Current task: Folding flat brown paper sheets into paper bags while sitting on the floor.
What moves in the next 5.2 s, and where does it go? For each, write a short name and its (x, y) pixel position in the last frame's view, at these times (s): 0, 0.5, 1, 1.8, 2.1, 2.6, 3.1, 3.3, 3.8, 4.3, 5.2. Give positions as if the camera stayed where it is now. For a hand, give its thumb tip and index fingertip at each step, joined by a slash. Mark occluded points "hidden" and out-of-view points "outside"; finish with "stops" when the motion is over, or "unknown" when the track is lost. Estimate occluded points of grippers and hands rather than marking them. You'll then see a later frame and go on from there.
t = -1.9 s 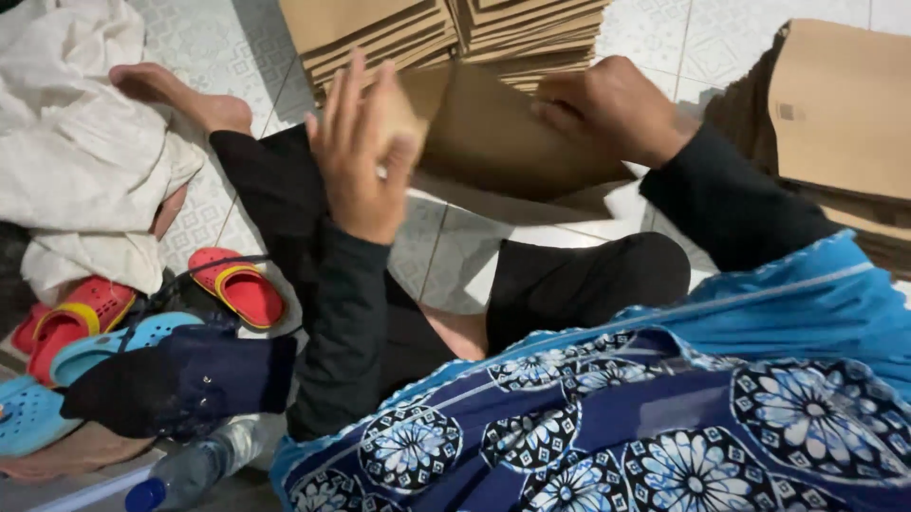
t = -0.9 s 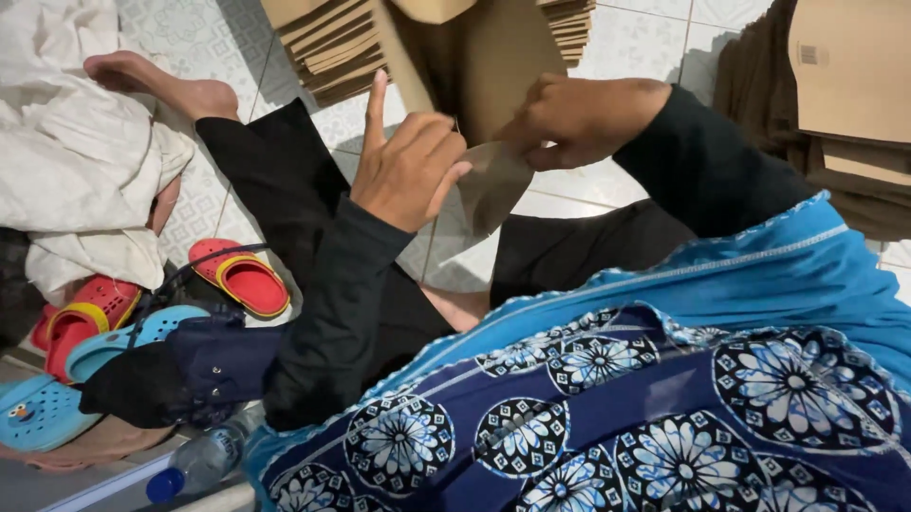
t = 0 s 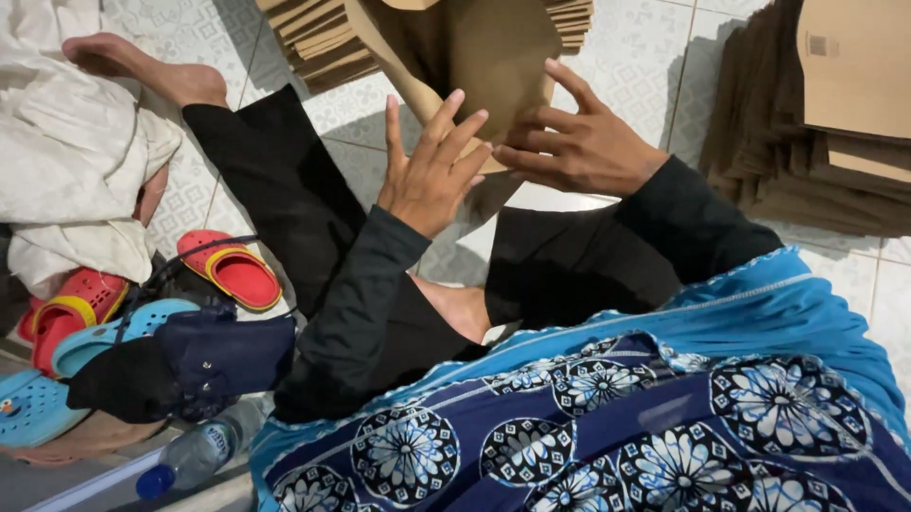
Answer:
brown paper bag: (463, 74) (485, 82) (489, 67) (467, 68) (483, 67) (534, 113) (539, 129) (506, 144) (475, 131) (481, 147) (483, 156)
left hand: (476, 171)/(486, 146) (477, 159)/(488, 152) (472, 160)/(481, 162) (482, 168)/(488, 148) (441, 150)/(395, 108) (427, 157)/(438, 142) (436, 160)/(453, 123) (424, 169)/(447, 136) (427, 214)/(438, 189) (419, 221)/(430, 198) (433, 201)/(425, 185)
right hand: (520, 168)/(499, 150) (512, 156)/(521, 154) (514, 171)/(510, 155) (503, 159)/(511, 156) (494, 161)/(515, 155) (470, 108)/(446, 83) (470, 118)/(476, 102) (579, 147)/(573, 45) (554, 155)/(550, 154) (565, 174)/(559, 175) (562, 174)/(566, 155)

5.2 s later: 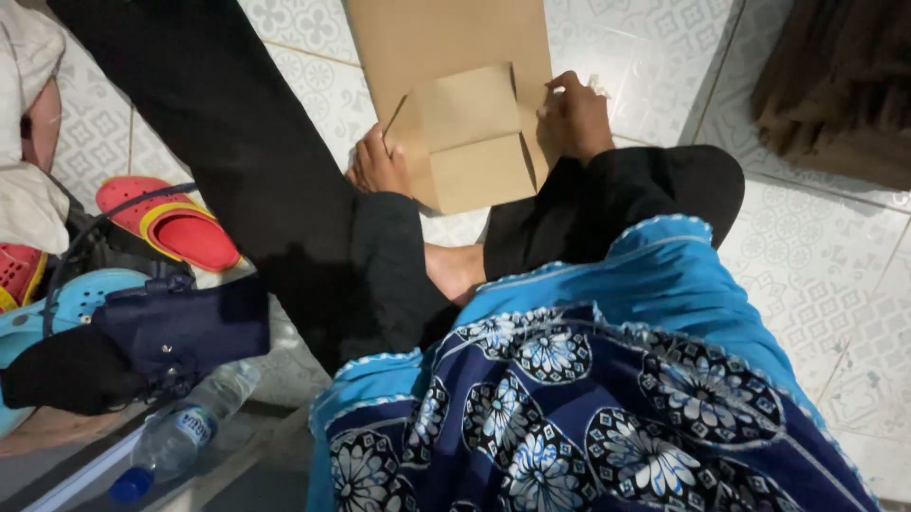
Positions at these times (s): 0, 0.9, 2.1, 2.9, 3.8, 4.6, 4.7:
brown paper bag: (455, 88) (459, 86) (450, 81) (443, 91) (444, 70) (456, 78) (459, 79)
left hand: (398, 145)/(388, 126) (427, 153)/(401, 116) (406, 165)/(415, 140) (418, 193)/(423, 152) (411, 162)/(408, 155) (424, 173)/(431, 142) (427, 171)/(433, 141)
right hand: (547, 110)/(552, 86) (431, 142)/(425, 100) (546, 125)/(536, 110) (523, 106)/(521, 106) (533, 116)/(532, 107) (439, 176)/(434, 139) (471, 161)/(466, 122)

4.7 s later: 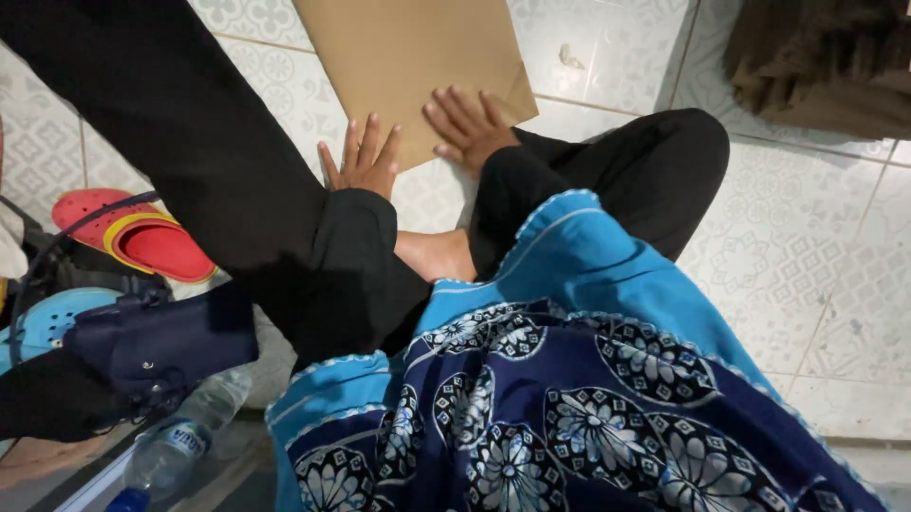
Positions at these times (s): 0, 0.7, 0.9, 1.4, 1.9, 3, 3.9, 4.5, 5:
brown paper bag: (419, 64) (393, 56) (341, 40) outside outside outside stops
left hand: (393, 163)/(397, 131) (451, 172)/(418, 131) (434, 142)/(410, 112) (7, 24)/outside outside (334, 153)/(312, 112) (657, 42)/outside outside outside
right hand: (439, 149)/(429, 108) (475, 126)/(490, 86) (433, 139)/(443, 70) outside outside (430, 106)/(409, 72) (753, 18)/outside outside outside

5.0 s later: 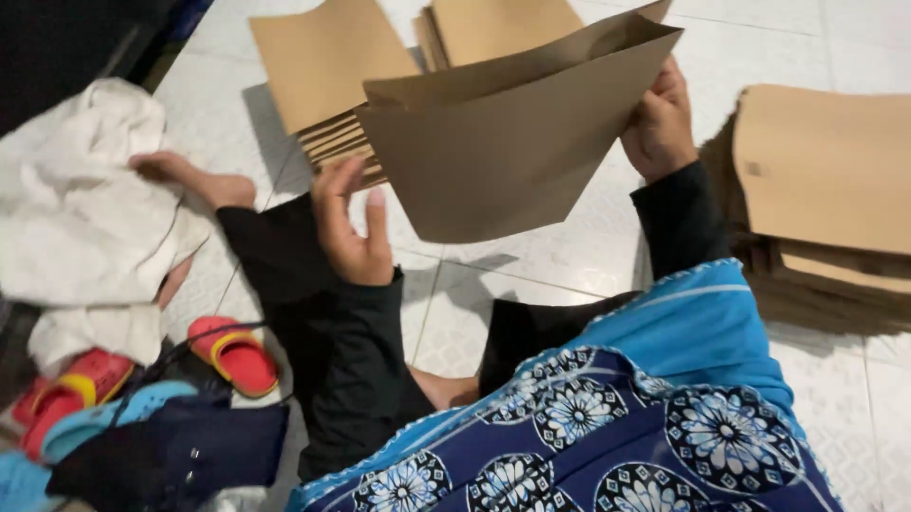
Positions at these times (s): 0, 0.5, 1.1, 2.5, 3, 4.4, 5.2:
brown paper bag: (512, 135) (376, 202) (311, 212) (420, 185) (408, 190) (389, 213) (438, 232)
left hand: (380, 196)/(366, 164) (374, 304)/(378, 278) (411, 289)/(414, 232) (442, 271)/(432, 244) (445, 263)/(442, 262) (424, 255)/(396, 235) (395, 253)/(402, 230)
right hand: (624, 84)/(632, 52) (443, 87)/(432, 67) (408, 295)/(398, 199) (474, 260)/(473, 235) (460, 261)/(464, 254) (449, 253)/(467, 256) (400, 206)/(407, 207)

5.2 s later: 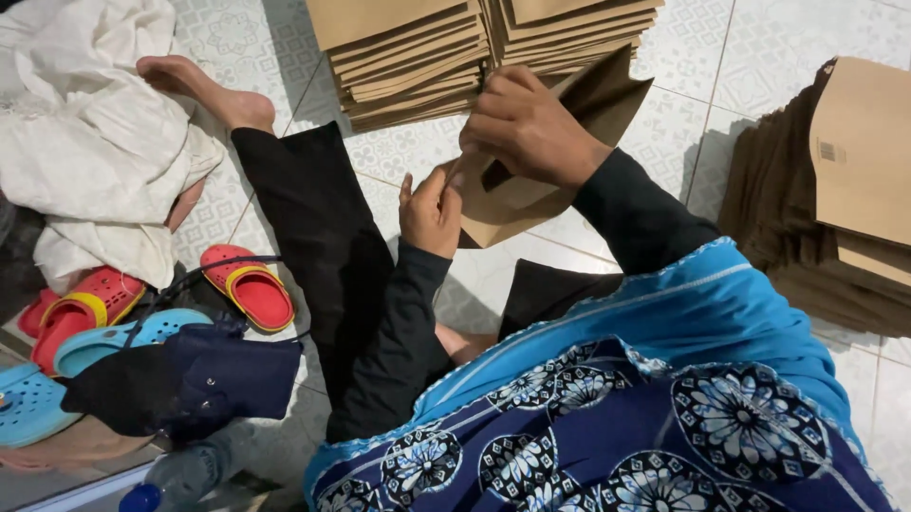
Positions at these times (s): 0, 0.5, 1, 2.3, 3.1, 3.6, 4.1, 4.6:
brown paper bag: (541, 156) (511, 168) (510, 123) (508, 116) (497, 119) (499, 114) (522, 115) (521, 111)
left hand: (448, 192)/(458, 169) (431, 142)/(428, 123) (544, 218)/(522, 165) (505, 215)/(508, 172) (509, 197)/(514, 186) (504, 206)/(507, 206) (495, 204)/(500, 208) (520, 218)/(519, 195)
right hand: (469, 139)/(477, 140) (541, 102)/(520, 83) (555, 100)/(549, 51) (542, 211)/(548, 178) (542, 206)/(537, 191) (538, 204)/(531, 199) (531, 214)/(535, 204) (539, 184)/(546, 178)

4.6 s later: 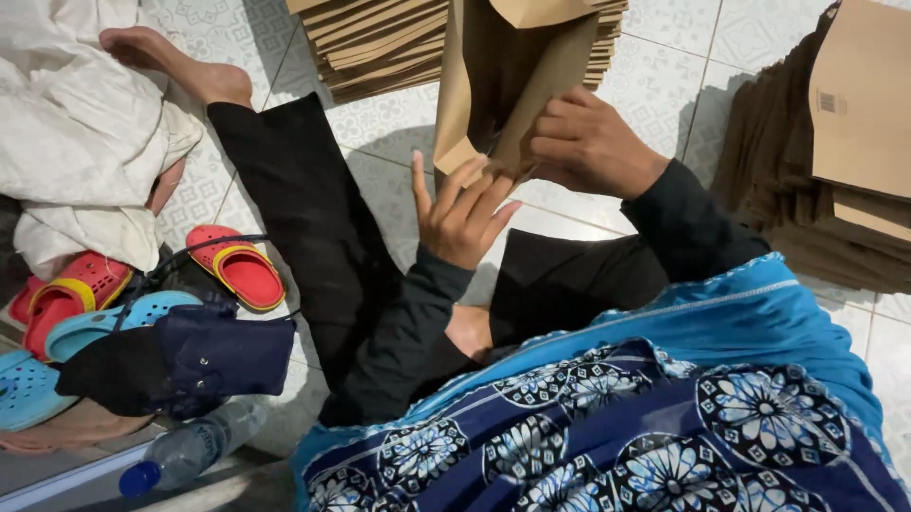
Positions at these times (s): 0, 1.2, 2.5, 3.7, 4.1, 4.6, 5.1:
brown paper bag: (510, 82) (535, 132) (499, 159) (503, 178) stops
left hand: (512, 198)/(509, 173) (437, 166)/(442, 161) (432, 242)/(446, 217) (438, 237)/(446, 230) (446, 225)/(436, 221) (458, 227)/(451, 193) (462, 231)/(450, 198)
right hand: (530, 161)/(538, 154) (493, 126)/(472, 101) (565, 219)/(568, 192) (573, 218)/(573, 213) (572, 212)/(579, 202) (561, 208)/(559, 176) (480, 223)/(476, 188)

